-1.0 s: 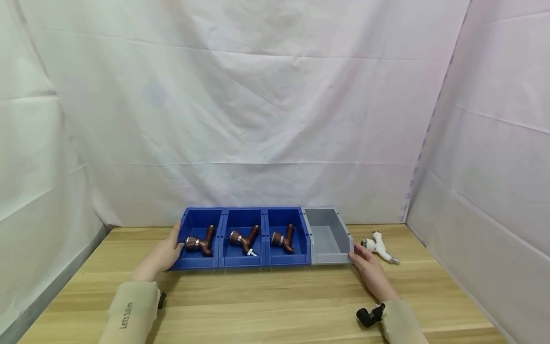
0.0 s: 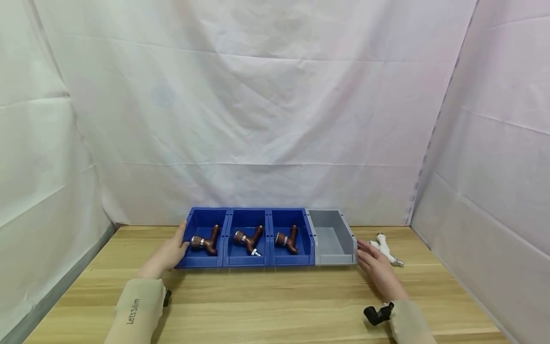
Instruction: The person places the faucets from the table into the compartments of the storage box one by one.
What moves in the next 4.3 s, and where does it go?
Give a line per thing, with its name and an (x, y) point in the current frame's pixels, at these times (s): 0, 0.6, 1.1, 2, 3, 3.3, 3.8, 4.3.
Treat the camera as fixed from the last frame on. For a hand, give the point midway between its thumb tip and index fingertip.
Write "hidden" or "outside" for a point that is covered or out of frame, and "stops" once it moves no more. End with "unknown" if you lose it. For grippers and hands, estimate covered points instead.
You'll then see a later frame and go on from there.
right hand: (360, 247) (372, 239) (381, 233) (384, 239) (380, 244) (377, 246) stops

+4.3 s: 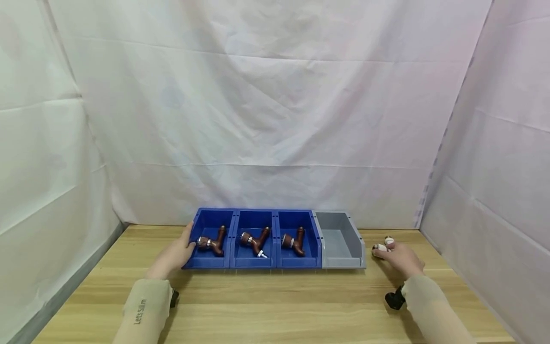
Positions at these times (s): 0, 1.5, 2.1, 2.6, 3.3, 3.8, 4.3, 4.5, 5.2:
white faucet: (388, 250) (389, 249) (390, 250) (392, 249) (394, 248) (398, 245) (398, 242) stops

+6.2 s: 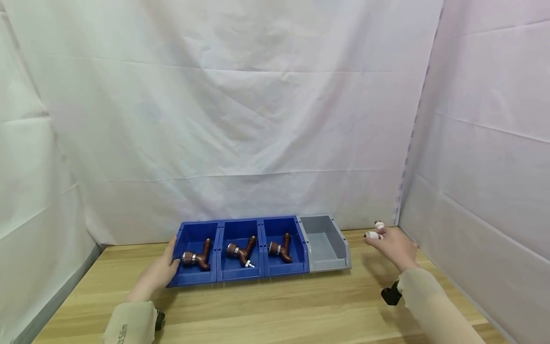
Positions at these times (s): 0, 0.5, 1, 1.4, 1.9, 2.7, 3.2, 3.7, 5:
white faucet: (381, 235) (381, 235) (380, 235) (379, 234) (378, 231) (375, 230) (373, 229) (371, 230) (363, 227)
right hand: (372, 237) (373, 236) (372, 237) (371, 236) (370, 235) (367, 232) (366, 231) (363, 232) (355, 229)

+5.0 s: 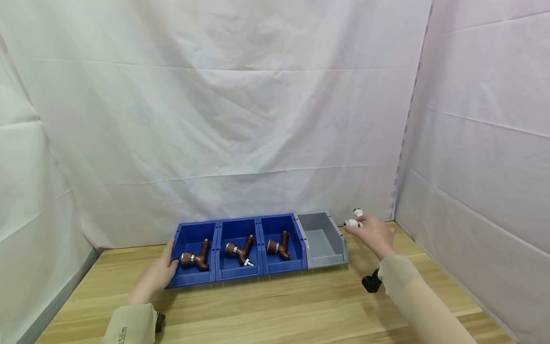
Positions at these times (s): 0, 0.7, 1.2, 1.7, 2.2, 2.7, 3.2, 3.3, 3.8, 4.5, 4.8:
white faucet: (360, 223) (358, 221) (357, 220) (354, 218) (352, 218) (351, 218) (346, 218) (345, 218) (343, 218) (338, 220) (336, 221)
right hand: (352, 225) (351, 223) (350, 222) (347, 221) (345, 221) (343, 220) (338, 221) (337, 221) (335, 221) (330, 222) (328, 222)

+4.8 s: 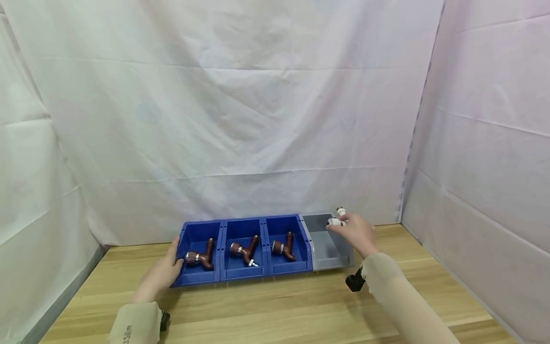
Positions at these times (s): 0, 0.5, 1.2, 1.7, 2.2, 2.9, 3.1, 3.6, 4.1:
white faucet: (342, 223) (338, 222) (336, 224) (334, 224) (332, 224) stops
right hand: (334, 224) (331, 224) (329, 227) (327, 227) (325, 228) (323, 229) stops

